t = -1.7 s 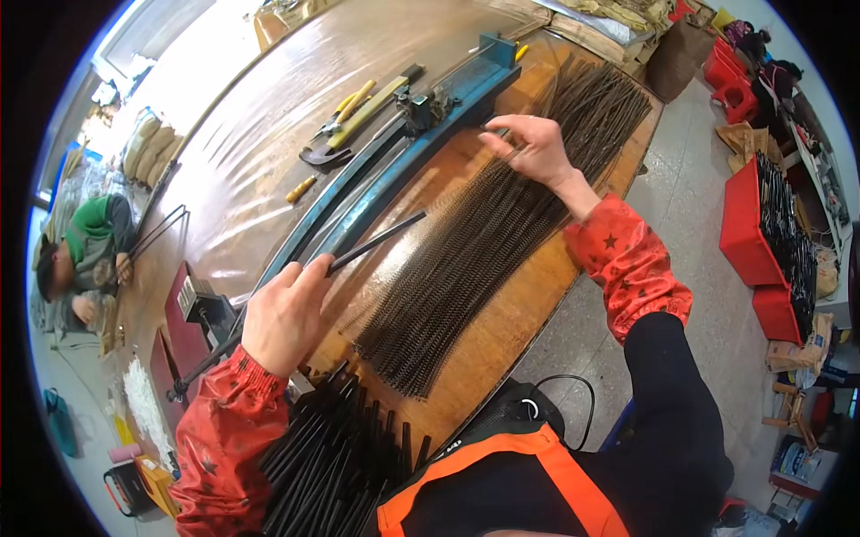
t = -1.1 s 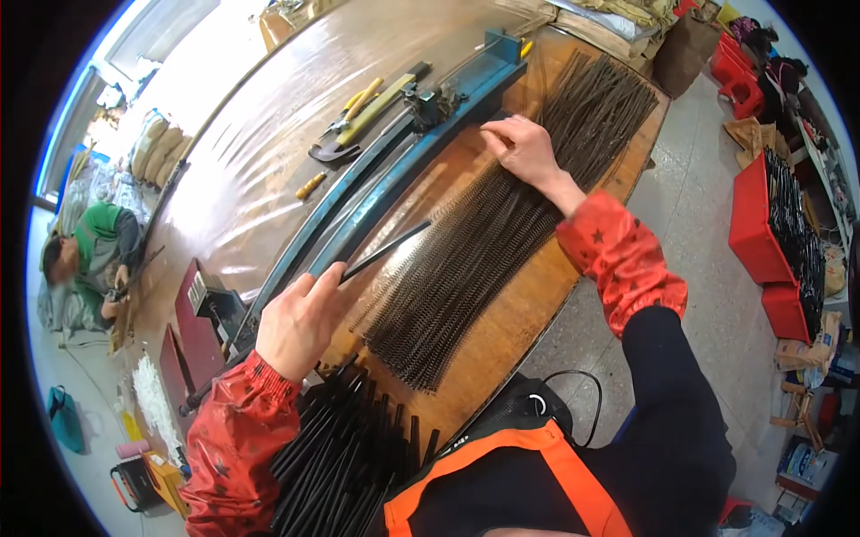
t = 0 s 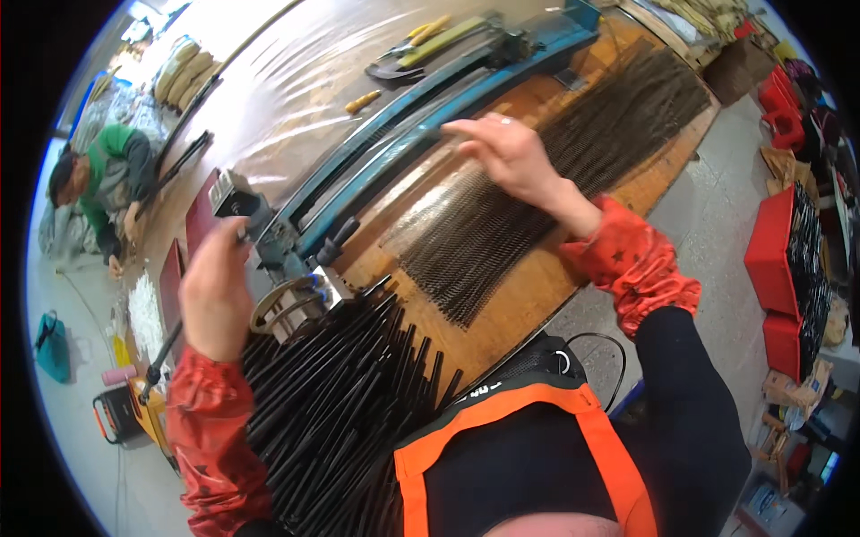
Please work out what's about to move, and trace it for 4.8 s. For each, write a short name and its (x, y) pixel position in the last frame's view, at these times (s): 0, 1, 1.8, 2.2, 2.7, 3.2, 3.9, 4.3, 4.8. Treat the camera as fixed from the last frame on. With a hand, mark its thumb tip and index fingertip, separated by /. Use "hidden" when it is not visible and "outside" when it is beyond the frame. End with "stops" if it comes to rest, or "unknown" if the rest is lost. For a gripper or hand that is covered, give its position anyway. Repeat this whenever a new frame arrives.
black umbrella shaft: (226, 258) (149, 371) (183, 349) (195, 344) (194, 342) (208, 313) (190, 338) (193, 324) (198, 324)
long coil spring: (454, 134) (240, 154) (386, 123) (379, 121) (336, 154) (336, 154) (339, 152) (347, 140) hidden
left hand: (236, 250)/(240, 221) (164, 353)/(152, 344) (244, 266)/(238, 266) (245, 254)/(244, 257) (247, 267)/(243, 269) (228, 289)/(225, 295) (230, 285)/(229, 286) (247, 258)/(244, 263) (248, 260)/(243, 265)
right hand: (464, 144)/(450, 126) (230, 272)/(235, 259) (430, 79)/(435, 77) (425, 75)/(432, 72) (383, 141)/(359, 130) (362, 222)/(350, 200) (353, 138)/(351, 138) (344, 151)/(341, 146) (386, 204)/(374, 195)

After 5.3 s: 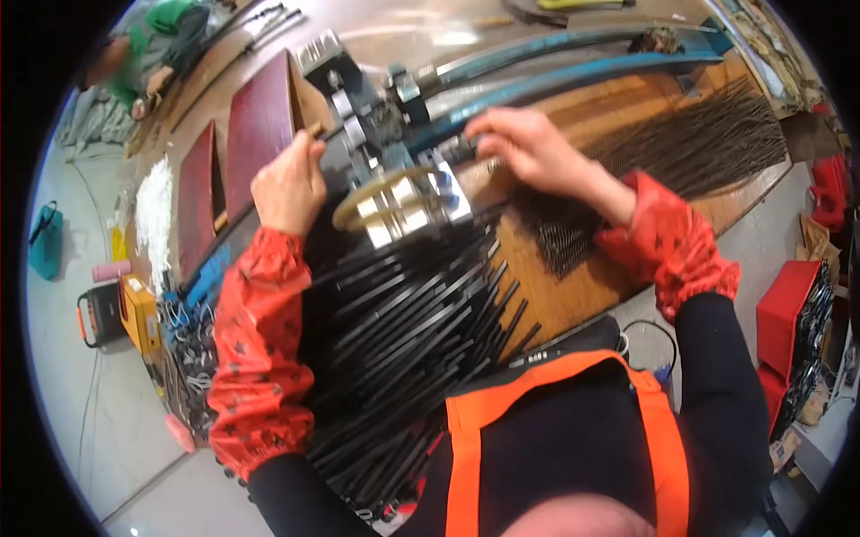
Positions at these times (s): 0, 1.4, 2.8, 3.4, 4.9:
black umbrella shaft: (282, 170) (248, 50) hidden hidden hidden
black umbrella shaft: hidden (397, 284) (602, 90) (569, 136) (615, 147)
long coil spring: hidden (651, 166) (696, 111) (708, 163) (701, 164)
left hand: (320, 145)/(310, 148) (405, 276)/(405, 255) (549, 120)/(570, 97) (508, 158)/(534, 136) (552, 169)/(573, 147)
right hand: (481, 147)/(471, 134) (529, 213)/(516, 200) (661, 97)/(668, 84) (630, 143)/(622, 108) (725, 104)/(726, 101)

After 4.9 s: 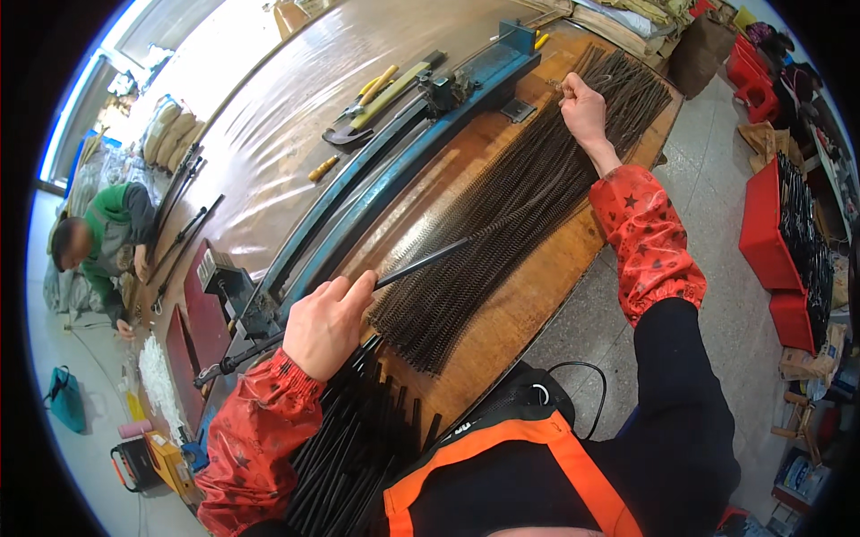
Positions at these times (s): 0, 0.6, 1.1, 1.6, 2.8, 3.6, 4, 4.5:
black umbrella shaft: (339, 302) (334, 308) (335, 344) (343, 395) (375, 377) (375, 377) (375, 377) (355, 383)
long coil spring: (571, 172) (576, 173) (581, 179) (582, 227) (562, 290) (559, 284) (566, 278) (560, 240)
left hand: (366, 303)/(372, 278) (358, 308)/(367, 280) (356, 337)/(364, 307) (371, 386)/(377, 359) (472, 201)/(474, 207) (479, 190)/(475, 195) (478, 248)/(470, 212) (392, 381)/(383, 367)
right hand: (566, 94)/(563, 91) (562, 100)/(555, 80) (548, 84)/(555, 82) (532, 111)/(527, 109) (486, 194)/(495, 184) (494, 194)/(493, 204) (491, 194)/(489, 189) (482, 75)/(480, 62)

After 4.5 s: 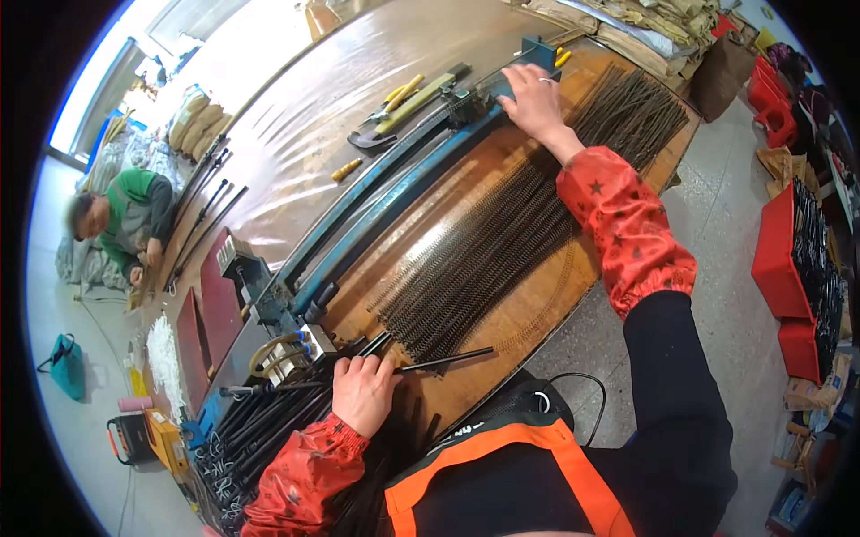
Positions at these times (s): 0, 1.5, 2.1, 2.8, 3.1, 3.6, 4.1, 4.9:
black umbrella shaft: (360, 376) (187, 349) (169, 417) (202, 404) (211, 373) (217, 373) (223, 364) (238, 334)
long coil spring: (571, 255) (357, 162) (231, 189) (339, 211) (370, 181) (364, 184) (322, 230) hidden
left hand: (397, 380)/(389, 366) (200, 343)/(190, 318) (178, 412)/(162, 394) (224, 381)/(218, 367) (253, 319)/(248, 315) (260, 317)/(251, 316) (261, 314)/(257, 319) (258, 309)/(254, 313)
right hand: (504, 90)/(503, 77) (445, 202)/(435, 193) (248, 304)/(246, 294) (388, 149)/(383, 148) (419, 137)/(419, 133) (407, 141)/(407, 134) (362, 236)/(342, 230) (348, 285)/(337, 280)

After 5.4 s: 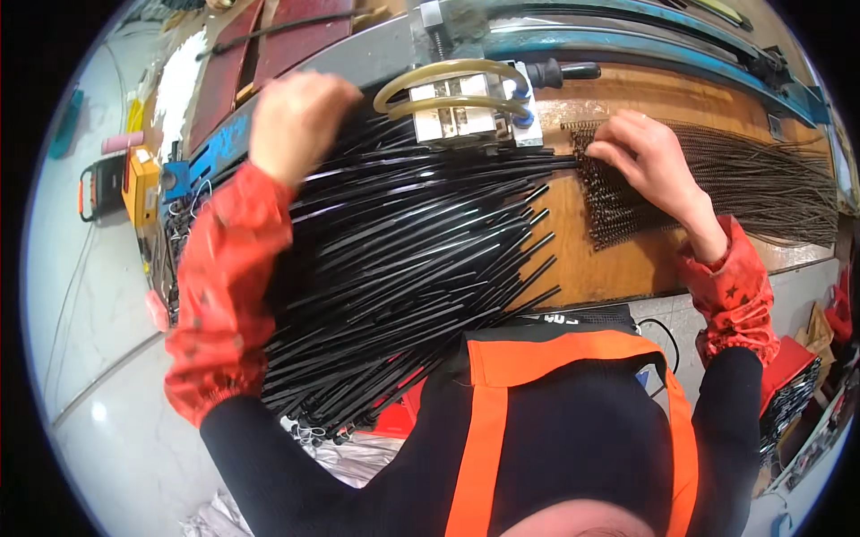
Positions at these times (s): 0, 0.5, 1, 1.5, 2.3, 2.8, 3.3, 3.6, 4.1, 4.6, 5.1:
black umbrella shaft: hidden (401, 163) (500, 184) (698, 55) (727, 79) (721, 102) (678, 40) (633, 20) outside (126, 85) (153, 126)
long coil spring: (685, 141) (694, 157) (731, 184) (772, 139) (783, 148) (784, 183) (772, 165) (751, 126) (686, 52) hidden outside
left hand: (341, 103)/(343, 96) (429, 180)/(430, 163) (474, 198)/(498, 165) (593, 53)/(621, 40) (655, 84)/(680, 72) (650, 104)/(676, 91) (593, 50)/(620, 37) (545, 31)/(577, 14) outside (176, 57)/(168, 38) (186, 108)/(176, 94)
right hand: (595, 149)/(607, 143) (585, 157)/(587, 148) (622, 169)/(620, 167) (738, 117)/(756, 97) (772, 120)/(778, 118) (789, 151)/(791, 155) (740, 154)/(748, 122) (732, 127)/(733, 104) (701, 86)/(705, 65) outside outside/(362, 0)

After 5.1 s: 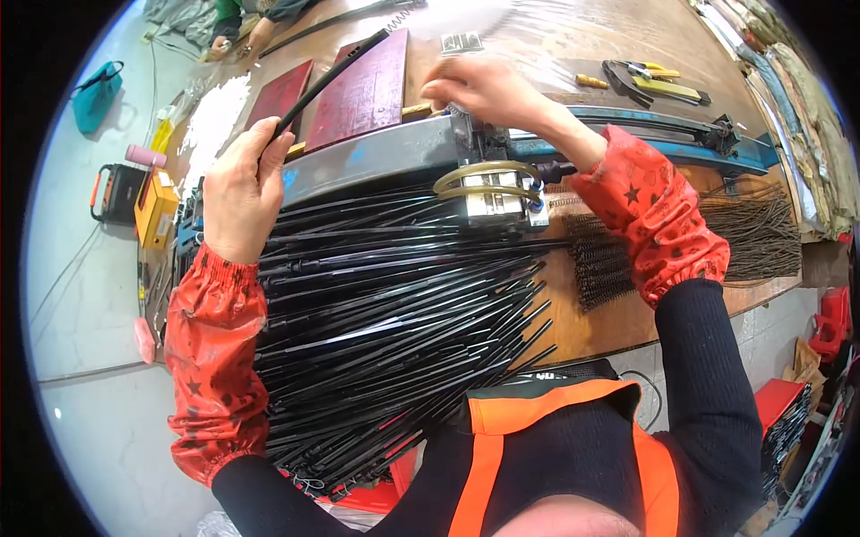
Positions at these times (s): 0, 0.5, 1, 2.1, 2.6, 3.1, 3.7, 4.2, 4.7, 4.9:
black umbrella shaft: (273, 134) (289, 161) (329, 146) (391, 125) (415, 110) (362, 94) hidden hidden hidden hidden
black umbrella shaft: hidden hidden hidden hidden hidden hidden (423, 238) (442, 239) (464, 250) (487, 251)
long coil spring: (504, 20) (577, 96) (596, 111) hidden hidden hidden hidden hidden hidden hidden
long coil spring: hidden hidden hidden hidden hidden (644, 198) (659, 202) (661, 214) (687, 233) (702, 231)
left hand: (283, 136)/(275, 119) (313, 159)/(316, 142) (428, 123)/(413, 123) (424, 120)/(418, 113) (424, 115)/(415, 113) (431, 221)/(426, 214) (449, 255)/(474, 228) (457, 255)/(480, 232) (479, 261)/(501, 236) (501, 265)/(519, 239)
right hand: (426, 96)/(425, 97) (638, 105)/(633, 103) (661, 113)/(663, 115) (585, 183)/(585, 162) (596, 188)/(604, 177) (621, 198)/(635, 193) (594, 202)/(587, 196) (606, 216)/(595, 205) (602, 240)/(600, 228) (606, 252)/(617, 236)

